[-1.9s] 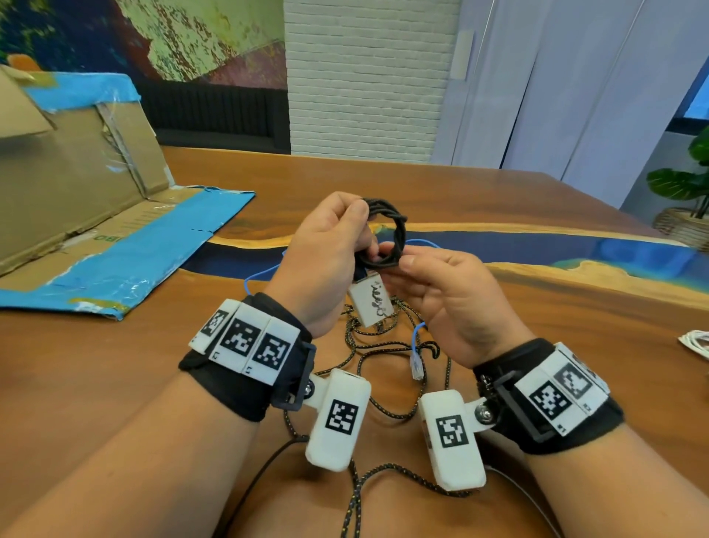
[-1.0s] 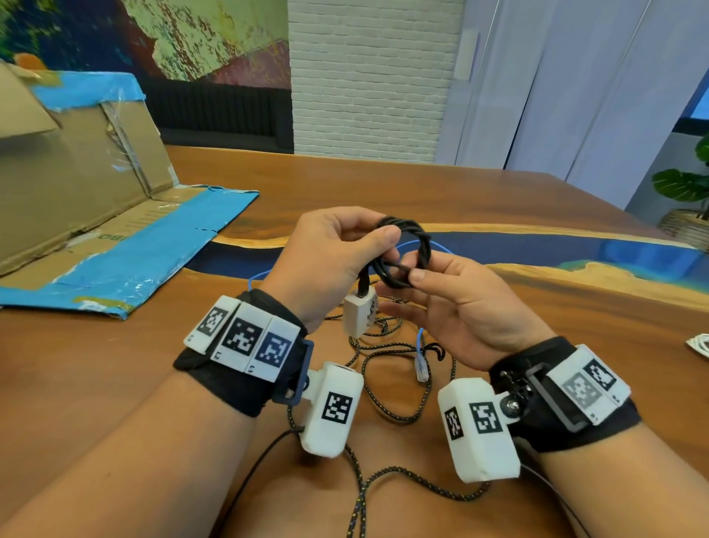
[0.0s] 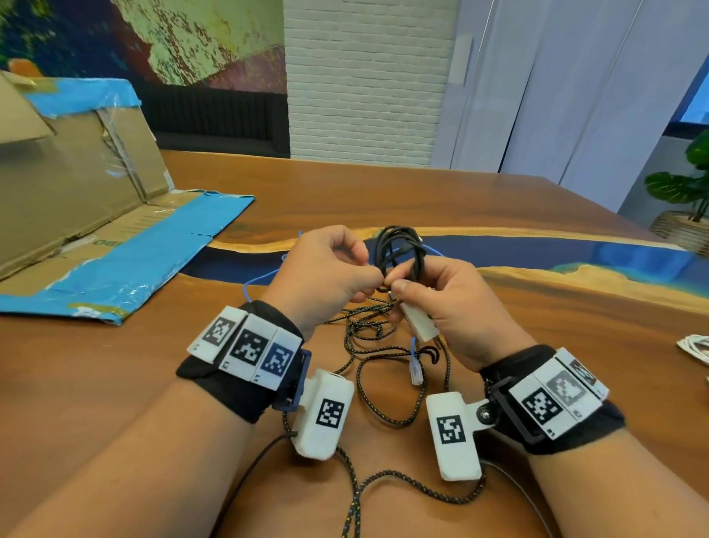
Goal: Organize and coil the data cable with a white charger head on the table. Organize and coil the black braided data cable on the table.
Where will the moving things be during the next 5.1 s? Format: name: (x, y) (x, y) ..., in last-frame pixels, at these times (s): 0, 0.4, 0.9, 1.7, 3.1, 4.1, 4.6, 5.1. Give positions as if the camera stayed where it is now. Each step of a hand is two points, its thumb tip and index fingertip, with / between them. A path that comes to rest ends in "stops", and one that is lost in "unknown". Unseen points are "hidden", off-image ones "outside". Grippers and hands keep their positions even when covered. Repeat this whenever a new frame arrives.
black cable with white charger head: (412, 280) (414, 282) (426, 284) (417, 286) (413, 299) (405, 287) (668, 314) (659, 346)
left hand: (378, 277)/(366, 262) (377, 267)/(392, 230) (364, 227)/(361, 204) (380, 261)/(374, 252) (389, 255)/(407, 261) (372, 229)/(373, 215) (370, 252)/(378, 237) (343, 261)/(348, 250)
right hand: (395, 285)/(387, 283) (401, 269)/(396, 267) (411, 265)/(409, 260) (400, 273)/(397, 269) (410, 255)/(378, 249) (391, 260)/(385, 269) (638, 285)/(640, 301) (669, 335)/(671, 336)

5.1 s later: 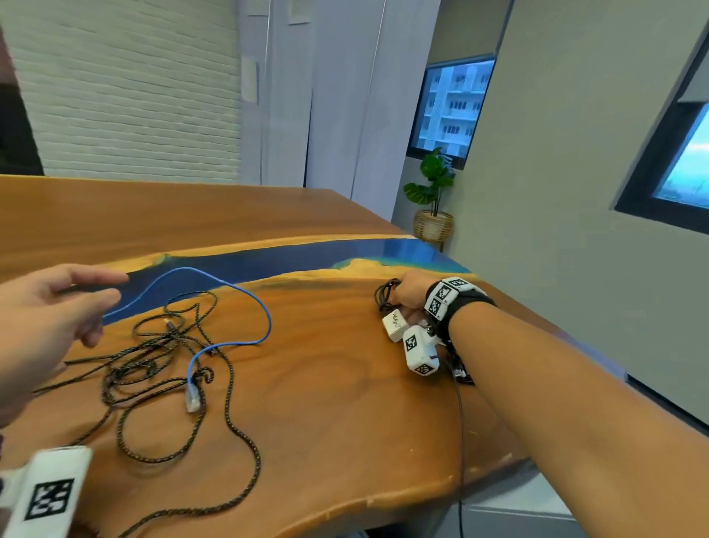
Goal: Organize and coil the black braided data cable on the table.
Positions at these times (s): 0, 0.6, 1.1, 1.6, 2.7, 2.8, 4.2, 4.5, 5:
black cable with white charger head: (390, 311) (382, 316) (371, 322) stops
black braided cable: (155, 372) (155, 372) (123, 372) (132, 356) (176, 326) (166, 333) (193, 343) (183, 358) (177, 380)
blue ethernet cable: (211, 276) (211, 276) outside (188, 312) (158, 330) (156, 330) (224, 370) stops
left hand: (90, 301)/(99, 287) (91, 305)/(116, 292) (120, 314)/(123, 300) outside/(2, 261) (88, 283)/(110, 279) (68, 267)/(84, 263) (178, 238)/(193, 235) (62, 237)/(32, 227) (128, 271)/(147, 298)
right hand: (393, 301)/(397, 301) (203, 306)/(197, 294) (117, 329)/(114, 342) (239, 251)/(230, 222) (228, 265)/(215, 266) (228, 267)/(228, 251) (211, 248)/(192, 260) (250, 239)/(239, 232) (164, 289)/(165, 295)

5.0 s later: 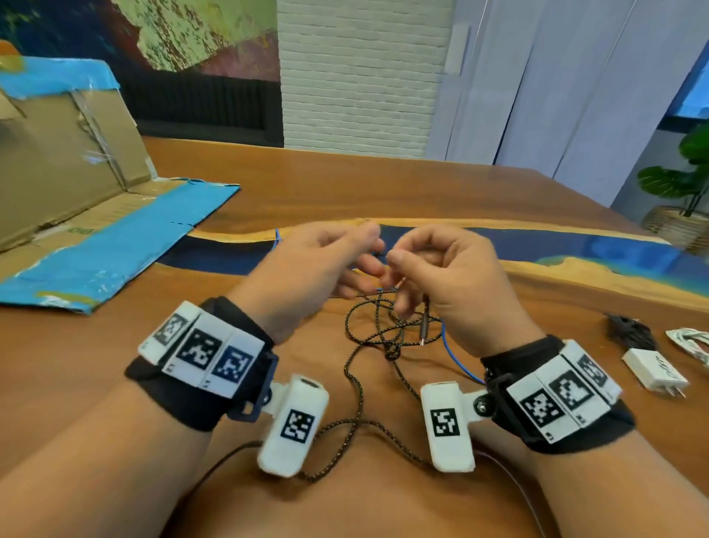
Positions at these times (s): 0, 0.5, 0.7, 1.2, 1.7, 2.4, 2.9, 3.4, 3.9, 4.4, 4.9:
black braided cable: (388, 344) (380, 342) (386, 343) (393, 345) (390, 350) (393, 373) (384, 373) (387, 375) (399, 343) (368, 345) (403, 348)
left hand: (374, 229)/(380, 258) (359, 260)/(363, 264) (359, 287)/(368, 272) (313, 190)/(352, 189) (365, 263)/(386, 300) (376, 266)/(380, 308) (318, 211)/(331, 190) (277, 193)/(294, 187) (372, 251)/(387, 299) (346, 215)/(370, 194) (363, 280)/(351, 307)
right hand: (397, 252)/(397, 259) (393, 265)/(390, 227) (381, 276)/(364, 254) (391, 275)/(368, 262) (393, 254)/(401, 283) (382, 266)/(385, 300) (350, 320)/(331, 339) (358, 315)/(339, 333) (395, 263)/(404, 289) (357, 331)/(335, 321) (399, 277)/(382, 266)

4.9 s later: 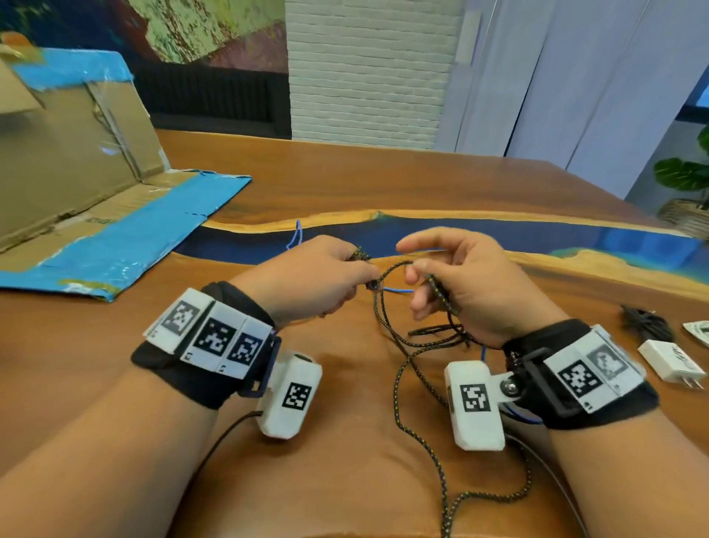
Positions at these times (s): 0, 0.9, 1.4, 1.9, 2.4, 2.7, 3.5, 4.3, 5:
black braided cable: (419, 335) (416, 339) (415, 350) (416, 348) (415, 346) (386, 361) (408, 340) (414, 333) (394, 320)
left hand: (379, 267)/(368, 294) (371, 235)/(381, 253) (357, 224)/(357, 232) (351, 214)/(362, 232) (367, 209)/(405, 224) (340, 200)/(358, 189) (356, 202)/(383, 234) (408, 266)/(384, 299) (391, 228)/(408, 227)
right hand: (415, 266)/(398, 255) (373, 273)/(376, 271) (431, 225)/(423, 253) (407, 248)/(398, 243) (414, 232)/(401, 263) (360, 320)/(327, 301) (457, 231)/(443, 212) (426, 245)/(407, 216) (392, 294)/(362, 282)

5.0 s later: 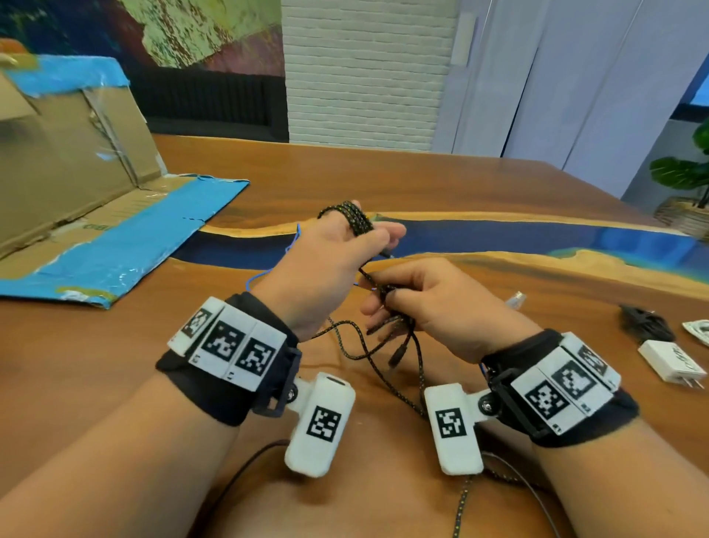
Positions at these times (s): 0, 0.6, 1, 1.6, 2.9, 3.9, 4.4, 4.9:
black braided cable: (393, 324) (393, 308) (383, 291) (386, 277) (352, 279) (369, 279) (384, 270) (379, 280)
left hand: (388, 232)/(405, 230) (383, 296)/(376, 270) (375, 286)/(375, 258) (363, 262)/(359, 246) (333, 265)/(333, 258) (334, 265)/(341, 256) (331, 259)/(331, 245) (365, 278)/(368, 262)
right hand: (391, 298)/(360, 285) (389, 282)/(379, 280) (411, 280)/(404, 256) (466, 254)/(448, 231) (462, 226)/(457, 233) (407, 246)/(409, 275) (477, 199)/(469, 214) (435, 242)/(400, 243)

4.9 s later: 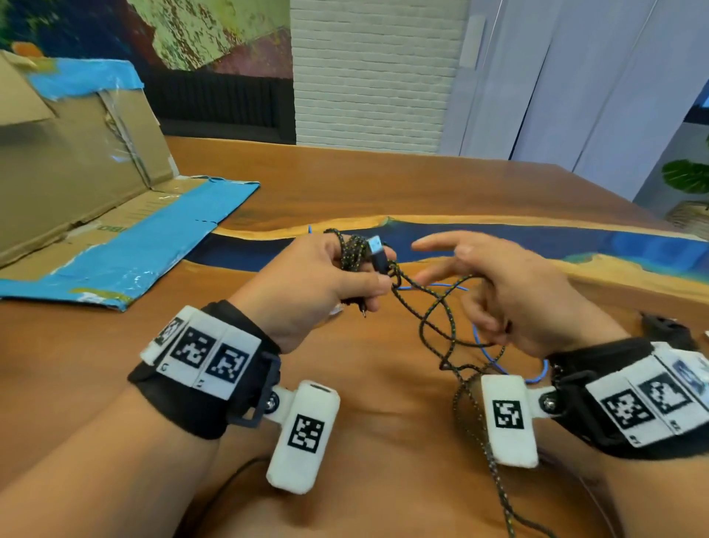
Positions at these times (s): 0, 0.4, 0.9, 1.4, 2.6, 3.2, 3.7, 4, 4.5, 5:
black braided cable: (399, 286) (387, 275) (370, 264) (368, 262) (363, 254) (358, 249) (355, 241) (347, 233) (353, 242) (392, 309)
left hand: (385, 284)/(388, 268) (378, 274)/(387, 259) (354, 255)/(363, 243) (370, 277)/(374, 272) (373, 261)/(376, 266) (369, 262)/(372, 260) (373, 261)/(371, 256) (352, 239)/(359, 241) (368, 247)/(374, 257) (406, 280)/(393, 306)
right hand: (457, 249)/(421, 249) (411, 275)/(407, 287) (446, 250)/(436, 222) (435, 240)/(430, 255) (400, 270)/(399, 267) (400, 273)/(396, 282) (443, 227)/(435, 259) (381, 292)/(382, 329) (397, 252)/(389, 258) (437, 218)/(441, 268)

